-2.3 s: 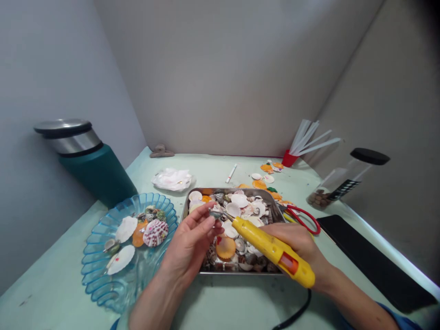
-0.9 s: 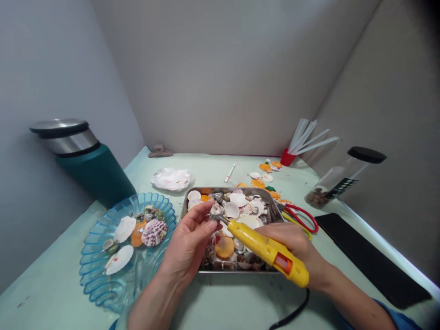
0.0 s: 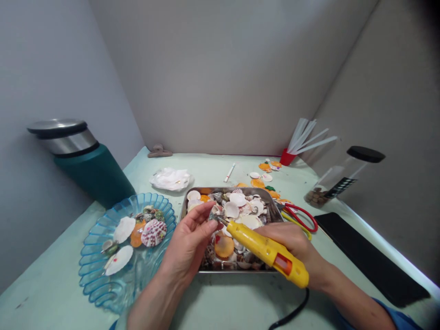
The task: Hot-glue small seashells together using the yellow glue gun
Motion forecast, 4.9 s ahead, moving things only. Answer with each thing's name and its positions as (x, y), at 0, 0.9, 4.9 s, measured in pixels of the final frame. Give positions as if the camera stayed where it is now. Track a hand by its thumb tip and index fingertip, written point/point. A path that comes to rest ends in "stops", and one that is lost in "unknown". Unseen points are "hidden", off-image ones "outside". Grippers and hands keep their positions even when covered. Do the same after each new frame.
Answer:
yellow glue gun: (268, 250) (264, 246) (283, 212)
left hand: (219, 221)/(214, 203) (217, 221)/(214, 203) (218, 311)/(245, 304)
right hand: (258, 258)/(254, 251) (256, 254)/(252, 247) (267, 223)/(265, 211)

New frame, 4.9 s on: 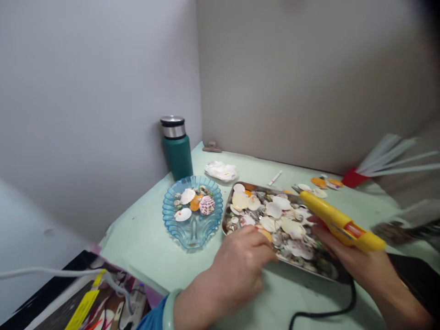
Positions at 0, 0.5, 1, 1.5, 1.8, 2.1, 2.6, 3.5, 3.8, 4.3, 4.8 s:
yellow glue gun: (338, 223) (337, 218) (335, 217) (330, 215) (330, 215) (329, 216) (327, 215) stops
cream scallop shell: (240, 200) (240, 200) (240, 200) (240, 200) (241, 201) (246, 193) (249, 190) hidden hidden (257, 228) (264, 235)

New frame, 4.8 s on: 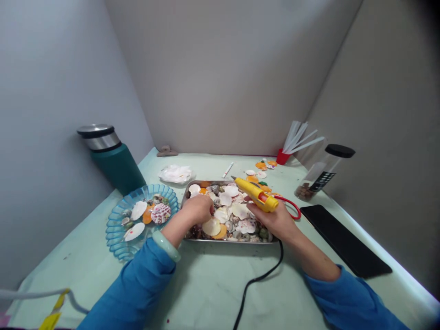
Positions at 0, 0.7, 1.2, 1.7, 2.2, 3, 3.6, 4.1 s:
cream scallop shell: (211, 226) (211, 226) (211, 226) (211, 226) (211, 226) (218, 220) (208, 213) hidden

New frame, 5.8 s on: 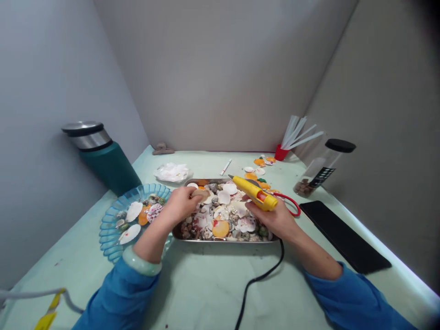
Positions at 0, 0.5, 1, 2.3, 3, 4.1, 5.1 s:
yellow glue gun: (254, 192) (252, 191) (246, 193) (242, 194) (243, 194) (224, 199) (250, 179)
cream scallop shell: (200, 195) (211, 193) (210, 196) (211, 199) (211, 198) (186, 189) (207, 197)
left hand: (204, 198)/(202, 204) (221, 193)/(219, 194) (216, 194)/(216, 197) (217, 195)/(216, 201) (216, 195)/(216, 203) (193, 187)/(191, 189) (216, 196)/(212, 197)
right hand: (248, 205)/(245, 199) (240, 206)/(239, 209) (236, 207)/(236, 212) (232, 206)/(244, 221) (234, 205)/(239, 215) (231, 209)/(226, 202) (235, 194)/(238, 191)

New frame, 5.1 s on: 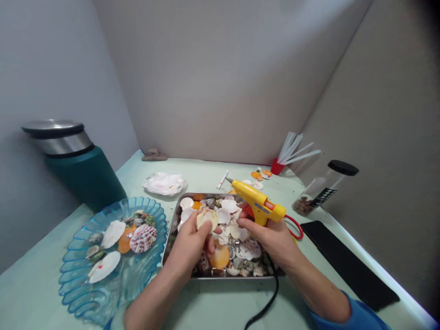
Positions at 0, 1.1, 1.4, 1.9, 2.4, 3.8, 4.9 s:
yellow glue gun: (257, 201) (254, 206) (252, 208) (251, 209) (253, 209) (253, 209) (251, 217)
cream scallop shell: (207, 220) (218, 229) (219, 230) (219, 233) (221, 234) (221, 234) (208, 223)
left hand: (219, 220)/(213, 219) (229, 224)/(226, 236) (227, 222)/(224, 236) (226, 223)/(224, 239) (228, 224)/(230, 239) (229, 224)/(231, 239) (215, 214)/(217, 225)
right hand: (240, 218)/(243, 214) (233, 221)/(237, 214) (232, 223)/(235, 216) (232, 223)/(234, 216) (235, 223)/(236, 214) (235, 221)/(238, 213) (239, 231)/(241, 232)

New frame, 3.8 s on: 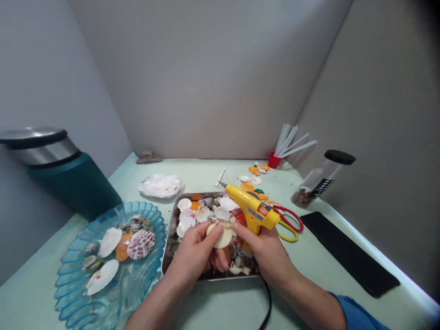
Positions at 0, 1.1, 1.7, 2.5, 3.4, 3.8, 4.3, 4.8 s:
yellow glue gun: (251, 206) (249, 215) (249, 217) (249, 217) (247, 219) (244, 223) (243, 225) (241, 229)
cream scallop shell: (220, 235) (205, 224) (207, 225) (207, 226) (207, 226) (209, 228) (205, 225) (209, 228)
left hand: (227, 224)/(231, 239) (212, 214)/(215, 225) (212, 215)/(218, 227) stops
right hand: (233, 220)/(236, 212) (237, 230)/(240, 231) (237, 231)/(235, 228) (236, 231)/(240, 232) (236, 233)/(232, 225) (235, 235)/(231, 227) (237, 234)/(243, 238) (235, 237)/(239, 239)

